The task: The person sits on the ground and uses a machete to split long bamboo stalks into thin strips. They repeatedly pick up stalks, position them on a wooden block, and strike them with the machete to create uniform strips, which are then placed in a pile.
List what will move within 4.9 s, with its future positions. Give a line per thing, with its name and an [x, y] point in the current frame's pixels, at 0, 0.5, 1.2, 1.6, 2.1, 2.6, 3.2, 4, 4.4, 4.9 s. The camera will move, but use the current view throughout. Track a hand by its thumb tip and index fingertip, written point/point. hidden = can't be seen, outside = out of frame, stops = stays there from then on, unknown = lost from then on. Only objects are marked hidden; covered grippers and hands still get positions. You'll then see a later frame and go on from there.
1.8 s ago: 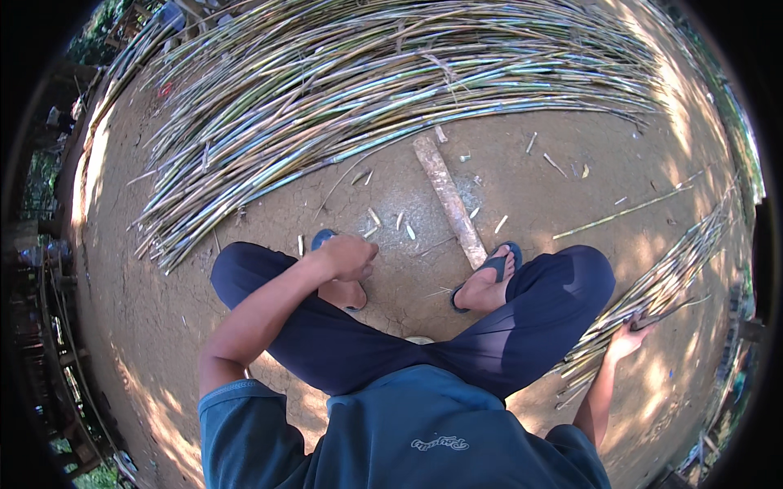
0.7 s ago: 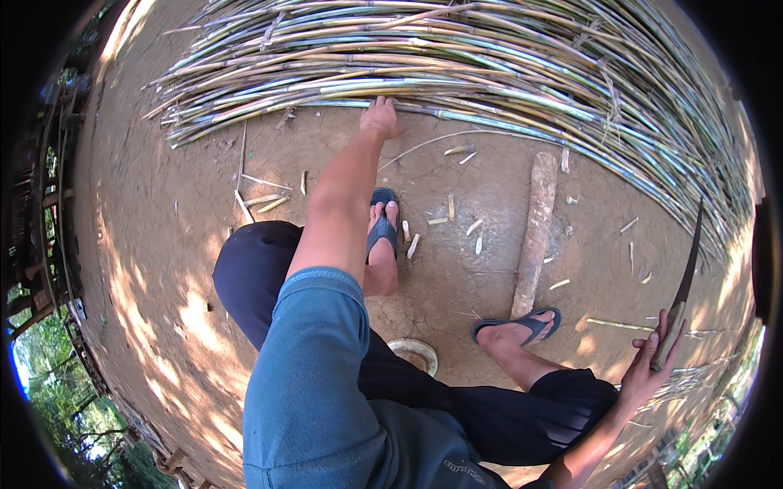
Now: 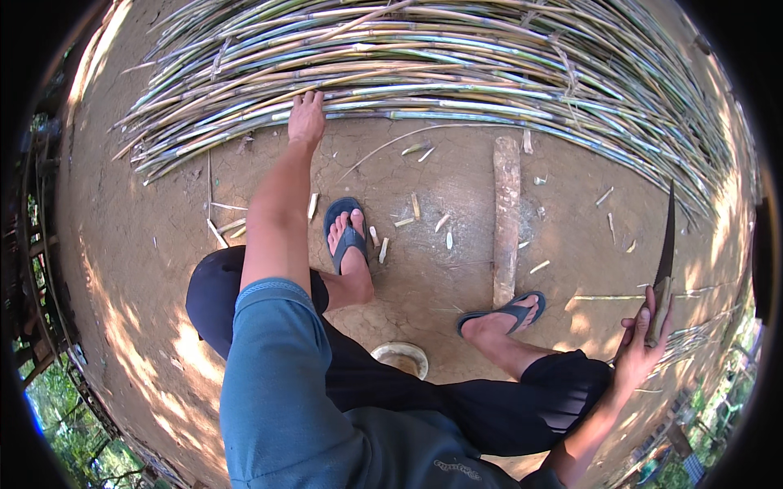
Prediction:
hand saw with wooden handle: [664, 269] [696, 313] [699, 348] [709, 359] [707, 364] [699, 342] [619, 319] [459, 354] [450, 354] [454, 348]
long thin bamboo stalk: [422, 115] [502, 130] [510, 178] [617, 203] [593, 209] [557, 192] [559, 207] [566, 231] [566, 230] [574, 237]
left hand: [322, 110]/[320, 96] [411, 146]/[411, 132] [562, 184]/[568, 175] [515, 202]/[522, 183] [603, 227]/[612, 191] [335, 188]/[322, 159] [399, 195]/[391, 185] [412, 232]/[406, 217] [419, 228]/[411, 216] [427, 230]/[420, 221]
right hand: [649, 310]/[670, 293] [673, 339]/[690, 330] [679, 364]/[692, 350] [684, 376]/[698, 370] [685, 376]/[698, 371] [679, 371]/[693, 357] [599, 374]/[627, 347] [448, 401]/[473, 371] stops

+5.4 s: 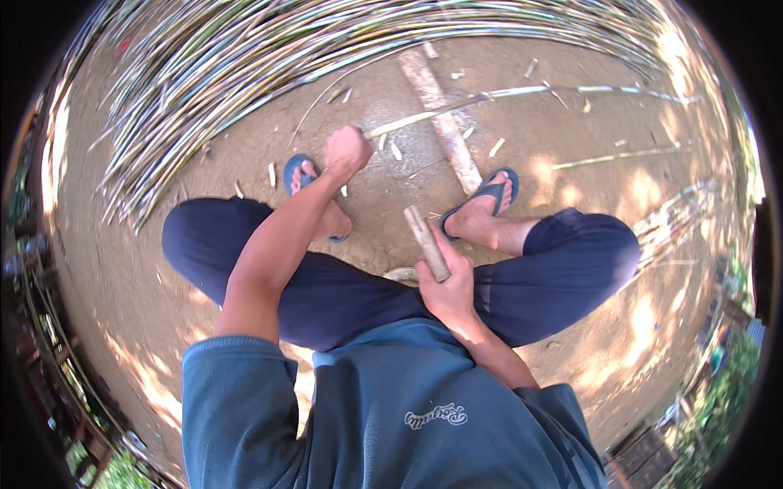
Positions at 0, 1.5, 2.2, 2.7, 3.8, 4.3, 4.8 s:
hand saw with wooden handle: [407, 204] [411, 206] [403, 202] [388, 194] [381, 193] [367, 182] [372, 181]
long thin bamboo stalk: [504, 93] [504, 87] [507, 90] [510, 100] [481, 105] [470, 102] [470, 100]
left hand: [354, 148]/[352, 145] [362, 139]/[356, 138] [369, 144]/[361, 141] [375, 161]/[365, 153] [355, 167]/[348, 167] [344, 163]/[342, 162] [345, 161]/[344, 158]
right hand: [419, 266]/[426, 224] [429, 266]/[434, 226] [423, 263]/[427, 225] [412, 246]/[417, 212] [405, 239]/[408, 210] [388, 232]/[399, 207] [392, 222]/[407, 209]

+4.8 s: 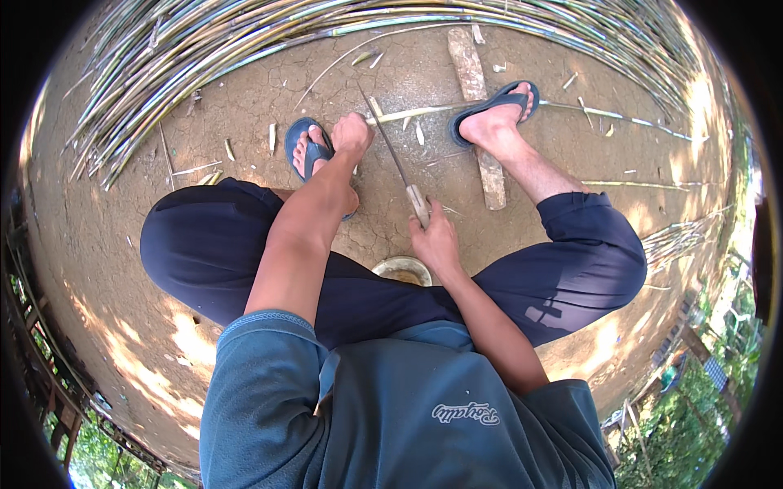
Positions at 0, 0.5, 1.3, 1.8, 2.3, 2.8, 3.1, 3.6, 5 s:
hand saw with wooden handle: [399, 165] [414, 166] [418, 182] [418, 186] [419, 190] [419, 179] [412, 159] [422, 180] [416, 176]
left hand: [363, 130]/[361, 126] [384, 132]/[381, 129] [383, 136]/[380, 134] [383, 138]/[381, 136] [383, 135]/[381, 134] [386, 133]/[381, 133] [382, 131]/[380, 130] [379, 128]/[377, 125] [381, 127]/[376, 125]
right hand: [414, 217]/[430, 204] [425, 209]/[434, 191] [431, 223]/[438, 210] [430, 228]/[437, 215] [435, 235]/[440, 223] [438, 231]/[444, 218] [428, 204]/[432, 194] [437, 220]/[441, 208] [434, 224]/[438, 212]

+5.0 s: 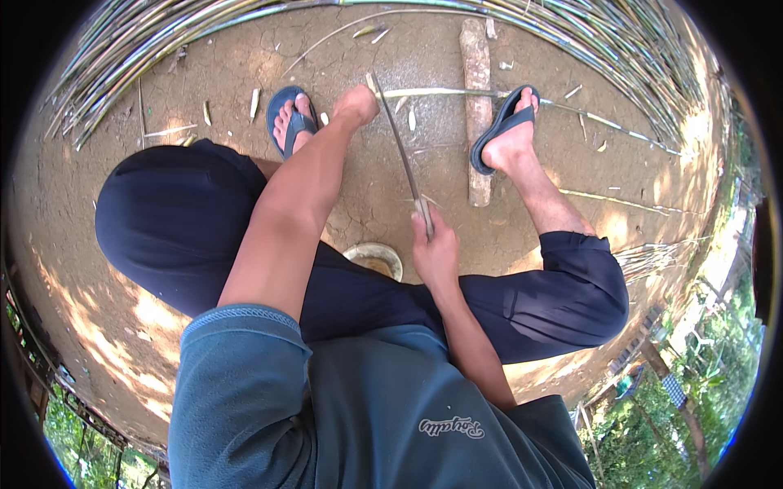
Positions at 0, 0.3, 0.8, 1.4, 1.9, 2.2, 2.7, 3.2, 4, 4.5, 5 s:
hand saw with wooden handle: [405, 161] [399, 151] [405, 171] [396, 139] [400, 142] [401, 144] [401, 138] [393, 140] [393, 150] [390, 144] [387, 134]
right hand: [418, 215]/[422, 202] [410, 195]/[416, 182] [417, 208]/[422, 194] [406, 190]/[415, 179] [410, 186]/[419, 175] [411, 188]/[421, 177] [410, 186]/[418, 174] [405, 186]/[412, 177] [400, 193]/[405, 193] [395, 193]/[398, 194] [390, 176]/[397, 177]

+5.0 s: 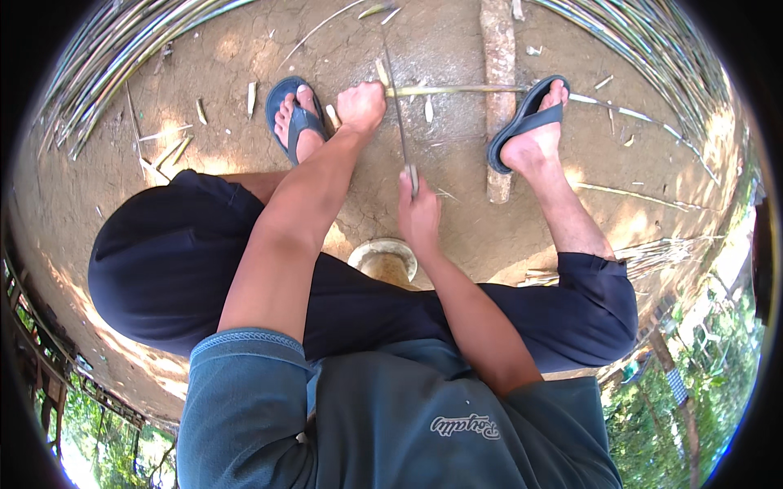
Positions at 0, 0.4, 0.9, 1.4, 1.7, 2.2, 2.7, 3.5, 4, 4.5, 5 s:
hand saw with wooden handle: [401, 127] [405, 123] [403, 96] [405, 119] [403, 132] [402, 136] [400, 134] [399, 136] [401, 138] [398, 144] [402, 147]
long thin bamboo stalk: [538, 90] [539, 88] [540, 83] [538, 82] [535, 74] [539, 79] [549, 86] [551, 94] [538, 95] stops
left hand: [376, 93]/[375, 96] [380, 91]/[378, 94] [381, 87]/[379, 90] [377, 81]/[375, 83] [376, 81]/[371, 81] [373, 75]/[375, 92] [355, 75]/[353, 78] [360, 95]/[355, 94] [372, 98]/[362, 89] [374, 95]/[365, 83] [376, 93]/[367, 83]
right hand: [405, 176]/[412, 174] [408, 179]/[415, 176] [408, 146]/[412, 150] [412, 173]/[417, 174] [411, 191]/[418, 188] [411, 188]/[417, 187] [406, 186]/[408, 194] [402, 188]/[409, 191] [413, 187]/[421, 191] [411, 197]/[417, 204] [409, 197]/[414, 197]

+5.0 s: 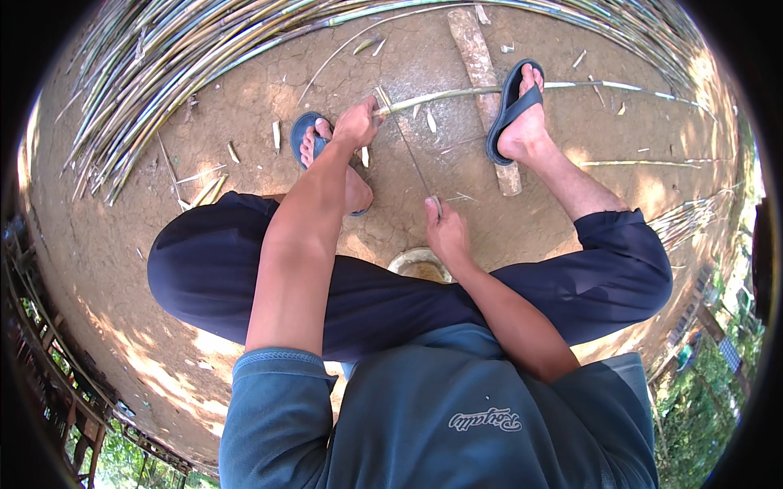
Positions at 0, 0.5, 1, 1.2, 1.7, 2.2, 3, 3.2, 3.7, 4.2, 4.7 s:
hand saw with wooden handle: [414, 158] [407, 148] [406, 137] [410, 149] [401, 128] [400, 122] [397, 118] [417, 159] [408, 144] [411, 148] [415, 157]
long thin bamboo stalk: [521, 87] [517, 87] [519, 86] [516, 86] [518, 84] [517, 83] [517, 82] [515, 83] [512, 79] stops
right hand: [428, 199]/[434, 201] [426, 190]/[433, 195] [423, 176]/[430, 186] [428, 189]/[435, 199] [423, 171]/[430, 182] [420, 162]/[429, 170] [421, 161]/[430, 171] [434, 189]/[442, 194] [429, 181]/[437, 188] [430, 190]/[438, 195] [440, 198]/[447, 205]

